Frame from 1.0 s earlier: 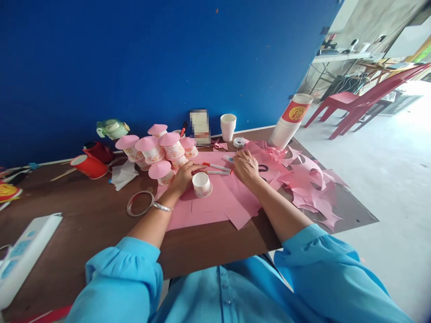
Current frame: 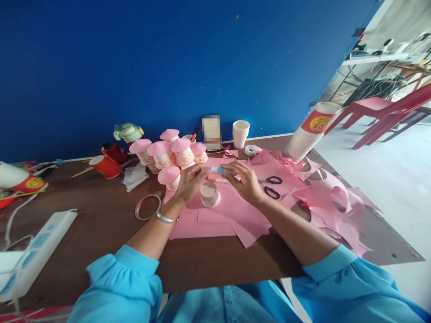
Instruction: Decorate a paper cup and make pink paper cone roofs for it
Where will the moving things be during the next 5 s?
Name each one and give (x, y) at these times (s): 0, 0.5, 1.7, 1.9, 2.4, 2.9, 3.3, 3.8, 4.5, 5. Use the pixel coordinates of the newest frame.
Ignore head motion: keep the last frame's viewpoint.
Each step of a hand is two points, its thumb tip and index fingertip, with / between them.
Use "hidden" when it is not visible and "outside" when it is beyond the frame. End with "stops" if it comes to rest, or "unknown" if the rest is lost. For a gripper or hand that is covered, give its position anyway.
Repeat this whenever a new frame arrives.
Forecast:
white and blue glue tube: (220, 170) (233, 159) (220, 176) (221, 177) (220, 176) (219, 175) (221, 176) (230, 172) (226, 183) (225, 185)
left hand: (207, 168)/(208, 171) (204, 174)/(207, 171) (222, 177)/(215, 175) (224, 180)/(216, 177) (225, 180)/(217, 177) (224, 178)/(215, 177) (225, 181)/(218, 175) (215, 202)/(204, 175) (223, 208)/(212, 191) (221, 208)/(212, 194)
right hand: (224, 171)/(221, 167) (241, 160)/(241, 166) (232, 172)/(228, 190) (235, 170)/(228, 189) (232, 173)/(228, 188) (231, 173)/(228, 190) (230, 176)/(226, 175) (236, 164)/(233, 169) (222, 185)/(225, 182) (220, 185)/(224, 184)

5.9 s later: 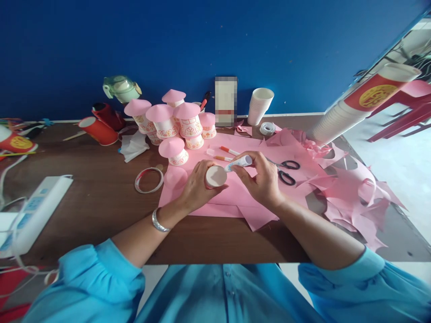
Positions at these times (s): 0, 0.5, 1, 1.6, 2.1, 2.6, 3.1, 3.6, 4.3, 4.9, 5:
small patterned paper cup: (215, 178) (212, 175) (211, 174) (212, 173) (216, 174) (217, 175) (218, 178) (218, 179) (226, 185) stops
white and blue glue tube: (238, 163) (236, 167) (235, 170) (234, 171) (225, 185) (223, 189) (228, 180) (230, 179) (240, 162) (237, 164) (239, 166)
left hand: (227, 185)/(218, 169) (225, 181)/(215, 167) (224, 180)/(214, 166) (223, 179)/(213, 166) (221, 180)/(217, 170) (221, 180)/(218, 175) (220, 181)/(220, 175) (223, 185)/(223, 176) (220, 189)/(225, 176) stops
right hand: (233, 165)/(237, 164) (230, 169)/(235, 166) (229, 171)/(233, 167) (228, 174)/(229, 170) (219, 188)/(220, 182) (218, 192)/(218, 184) (222, 184)/(221, 178) (223, 183)/(223, 177) (235, 163)/(239, 162) (232, 168)/(235, 165) (230, 170)/(234, 168)

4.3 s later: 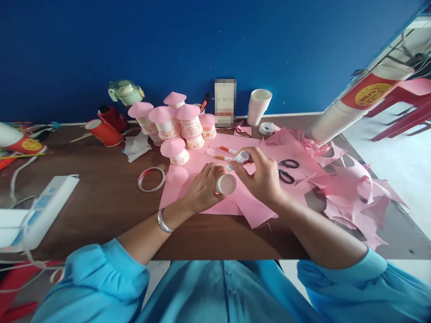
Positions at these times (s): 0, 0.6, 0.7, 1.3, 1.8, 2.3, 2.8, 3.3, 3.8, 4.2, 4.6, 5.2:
small patterned paper cup: (226, 184) (227, 184) (225, 183) (223, 180) (220, 177) (217, 174) (217, 173) (215, 171) (213, 169) (212, 169) (209, 167) (208, 168)
white and blue glue tube: (238, 160) (235, 162) (237, 164) (239, 159) (237, 159) (232, 169) (231, 172) (231, 172) (230, 173) (231, 171) (236, 166) (237, 163)
left hand: (219, 188)/(225, 174) (223, 187)/(226, 174) (222, 187)/(226, 174) (221, 189)/(223, 171) (226, 185)/(220, 168) (221, 178)/(218, 170) (219, 178)/(218, 170) (217, 177)/(214, 168) (216, 177)/(211, 165) (217, 176)/(211, 164) (218, 175)/(208, 161) (220, 175)/(206, 160)
right hand: (233, 161)/(237, 160) (230, 165)/(233, 163) (228, 168)/(232, 165) (234, 160)/(238, 158) (234, 160)/(238, 158) (227, 172)/(229, 167) (225, 175)/(227, 171) (224, 176)/(227, 172) (224, 176)/(226, 171) (226, 174)/(228, 169) (230, 169)/(233, 165) (232, 165)/(237, 163)

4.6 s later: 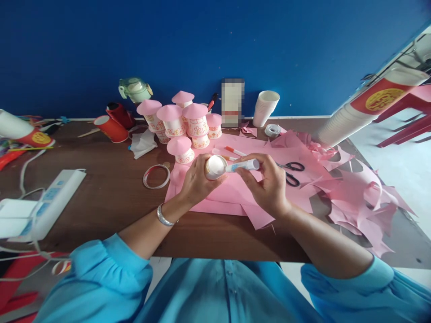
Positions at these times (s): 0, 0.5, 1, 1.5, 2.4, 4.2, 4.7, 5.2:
small patterned paper cup: (215, 167) (213, 167) (213, 168) (216, 170) (219, 174) (233, 183) stops
white and blue glue tube: (243, 166) (244, 164) (245, 162) (247, 159) (248, 154) (243, 158) (237, 162) (234, 172)
left hand: (222, 175)/(214, 161) (225, 175)/(211, 159) (225, 176)/(212, 160) (226, 178)/(215, 161) (229, 186)/(219, 164) (233, 195)/(234, 172) (232, 194)/(235, 175) (233, 194)/(237, 176)
right hand: (237, 169)/(240, 165) (239, 166)/(244, 163) (240, 163)/(244, 160) (243, 161)/(247, 157) (246, 154)/(249, 153) (239, 160)/(241, 156) (232, 165)/(232, 161) (230, 176)/(229, 171)

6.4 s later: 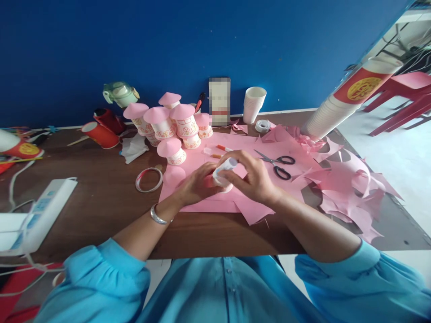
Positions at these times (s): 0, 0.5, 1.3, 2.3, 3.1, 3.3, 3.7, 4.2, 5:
small patterned paper cup: (223, 179) (216, 171) (215, 169) (215, 171) (214, 176) stops
white and blue glue tube: (225, 168) (222, 169) (230, 163) (236, 151) (226, 159) (223, 163) (221, 151) (220, 154) (225, 148)
left hand: (225, 186)/(224, 170) (221, 179)/(217, 164) (220, 179)/(215, 163) (219, 180)/(214, 163) (221, 176)/(211, 141) (228, 169)/(230, 150) (223, 155)/(222, 145) (225, 158)/(224, 149) (222, 161)/(214, 132)
right hand: (219, 170)/(221, 164) (215, 176)/(216, 172) (225, 166)/(227, 160) (232, 152)/(235, 152) (236, 149)/(226, 151) (233, 151)/(228, 161) (233, 155)/(231, 147) stops

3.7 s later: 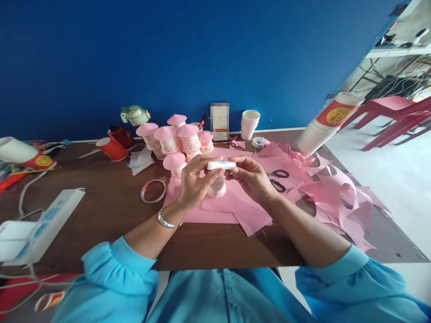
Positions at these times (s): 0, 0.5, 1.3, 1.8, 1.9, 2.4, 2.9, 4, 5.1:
white and blue glue tube: (222, 165) (221, 168) (225, 163) (225, 162) (227, 158) (234, 152) (230, 161) (222, 173) (236, 164)
left hand: (223, 169)/(223, 160) (226, 172)/(224, 164) (223, 174)/(216, 150) (224, 179)/(219, 153) (219, 177)/(214, 150) (178, 172)/(184, 163) (195, 182)/(194, 178) (210, 189)/(209, 169) (179, 175)/(180, 169)
right hand: (232, 169)/(230, 162) (232, 167)/(233, 165) (233, 170)/(231, 164) (231, 170)/(231, 165) (235, 165)/(235, 161) (241, 159)/(240, 158) (238, 160)/(237, 170) (231, 170)/(229, 182) (240, 169)/(243, 163)

